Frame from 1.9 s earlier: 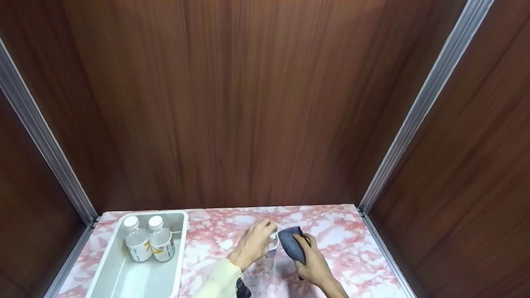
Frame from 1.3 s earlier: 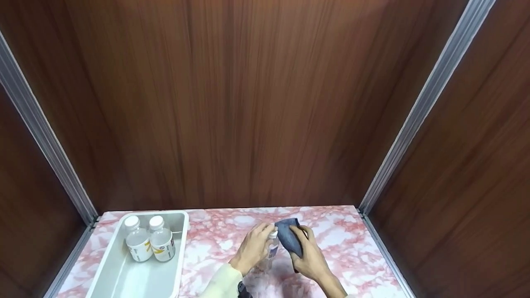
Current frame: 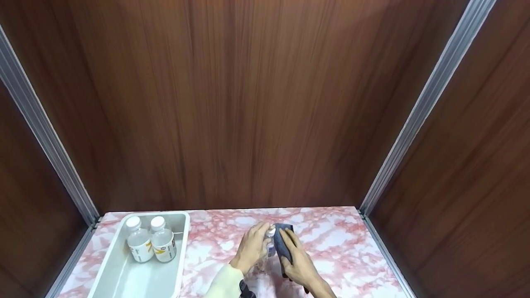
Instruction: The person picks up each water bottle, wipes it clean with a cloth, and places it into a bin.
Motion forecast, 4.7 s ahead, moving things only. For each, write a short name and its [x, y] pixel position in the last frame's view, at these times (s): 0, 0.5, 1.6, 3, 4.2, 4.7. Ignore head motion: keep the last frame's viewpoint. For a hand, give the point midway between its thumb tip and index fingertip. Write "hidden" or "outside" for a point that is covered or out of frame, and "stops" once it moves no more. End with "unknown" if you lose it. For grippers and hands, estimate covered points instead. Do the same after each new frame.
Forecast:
dark grey folded cloth: [283, 244] [282, 247] [281, 254] [279, 263] [277, 270] [290, 258]
right hand: [286, 239] [286, 241] [286, 248] [283, 257] [283, 264] [295, 253]

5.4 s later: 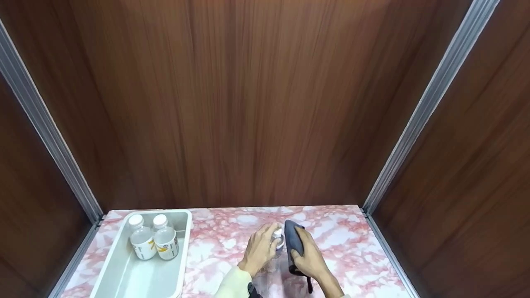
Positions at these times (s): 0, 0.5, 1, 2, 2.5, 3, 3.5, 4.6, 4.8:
dark grey folded cloth: [293, 242] [288, 246] [286, 248] [285, 255] [284, 261] [283, 263] [282, 267] [284, 268] [287, 264]
right hand: [297, 235] [291, 237] [290, 239] [289, 246] [289, 251] [288, 254] [286, 258] [289, 259] [292, 255]

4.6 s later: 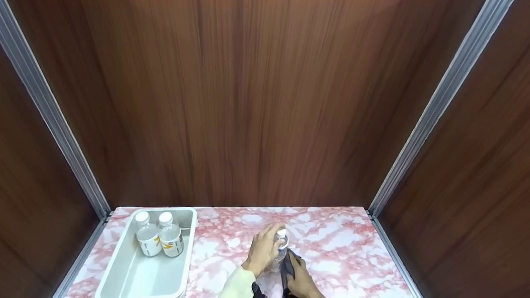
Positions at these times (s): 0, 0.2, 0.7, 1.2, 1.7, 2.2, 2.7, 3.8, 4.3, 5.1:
dark grey folded cloth: [287, 268] [291, 265] [298, 254] [300, 244] [299, 240] [298, 238] [295, 241] [292, 248] [292, 251] [292, 256]
right hand: [293, 260] [296, 256] [303, 246] [305, 236] [304, 230] [303, 229] [299, 231] [295, 238] [295, 239] [294, 244]

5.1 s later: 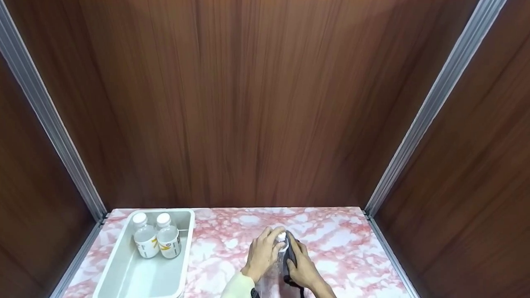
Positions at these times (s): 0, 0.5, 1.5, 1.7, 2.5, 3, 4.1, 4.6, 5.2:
dark grey folded cloth: [290, 256] [289, 260] [286, 267] [286, 268] [285, 271] [287, 270] [303, 245] [301, 241] [299, 243]
right hand: [292, 244] [292, 249] [291, 256] [290, 257] [289, 262] [291, 261] [308, 236] [306, 231] [302, 234]

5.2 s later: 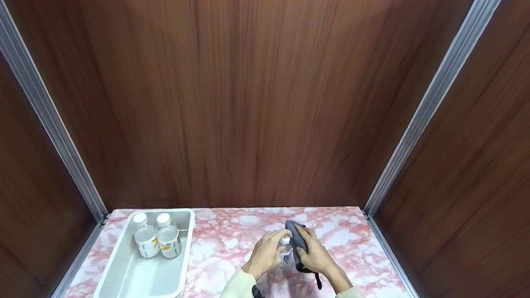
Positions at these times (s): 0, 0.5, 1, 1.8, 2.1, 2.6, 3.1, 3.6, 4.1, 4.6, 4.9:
dark grey folded cloth: [298, 243] [295, 246] [295, 248] [295, 254] [295, 256] [295, 259] [293, 263] [293, 266] [292, 269] [290, 274] [290, 275]
right hand: [301, 233] [298, 236] [297, 238] [297, 242] [296, 243] [296, 247] [295, 250] [295, 253] [294, 256] [294, 262] [295, 264]

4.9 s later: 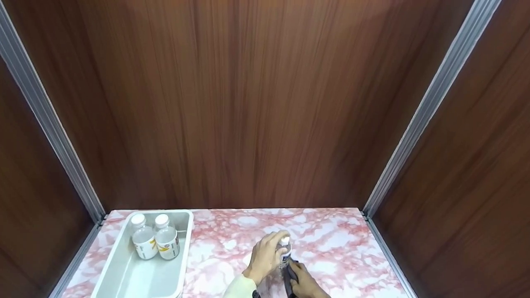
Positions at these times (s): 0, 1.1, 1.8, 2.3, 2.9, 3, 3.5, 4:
clear water bottle with white cap: [284, 257] [280, 258] [265, 257] [259, 255] [250, 249] [249, 247] [240, 236] [226, 229]
left hand: [293, 239] [287, 238] [271, 234] [265, 231] [256, 226] [255, 224] [246, 217] [232, 211]
right hand: [293, 266] [292, 269] [282, 274] [281, 273] [278, 258] [275, 255] [251, 256] [223, 269]

